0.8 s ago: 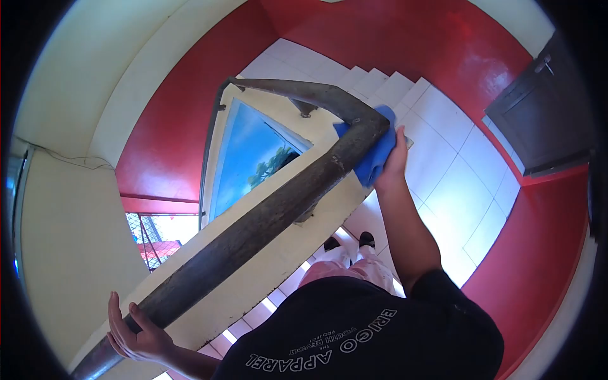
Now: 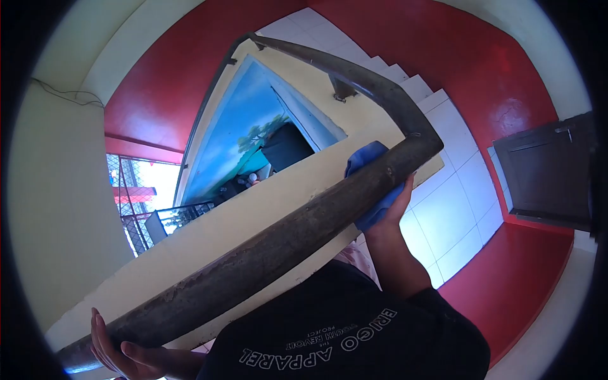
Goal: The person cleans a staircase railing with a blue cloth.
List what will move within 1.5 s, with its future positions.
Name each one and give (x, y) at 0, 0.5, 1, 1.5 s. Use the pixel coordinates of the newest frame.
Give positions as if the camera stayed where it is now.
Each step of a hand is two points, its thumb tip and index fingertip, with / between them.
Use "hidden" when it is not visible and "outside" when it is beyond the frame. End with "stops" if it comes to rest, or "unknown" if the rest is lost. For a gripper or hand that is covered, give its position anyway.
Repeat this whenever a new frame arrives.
blue cloth: (372, 185) (388, 193) (385, 177) (394, 167)
right hand: (411, 165)/(376, 143) (349, 219)/(368, 175) (341, 223)/(344, 184) (387, 178)/(395, 151)

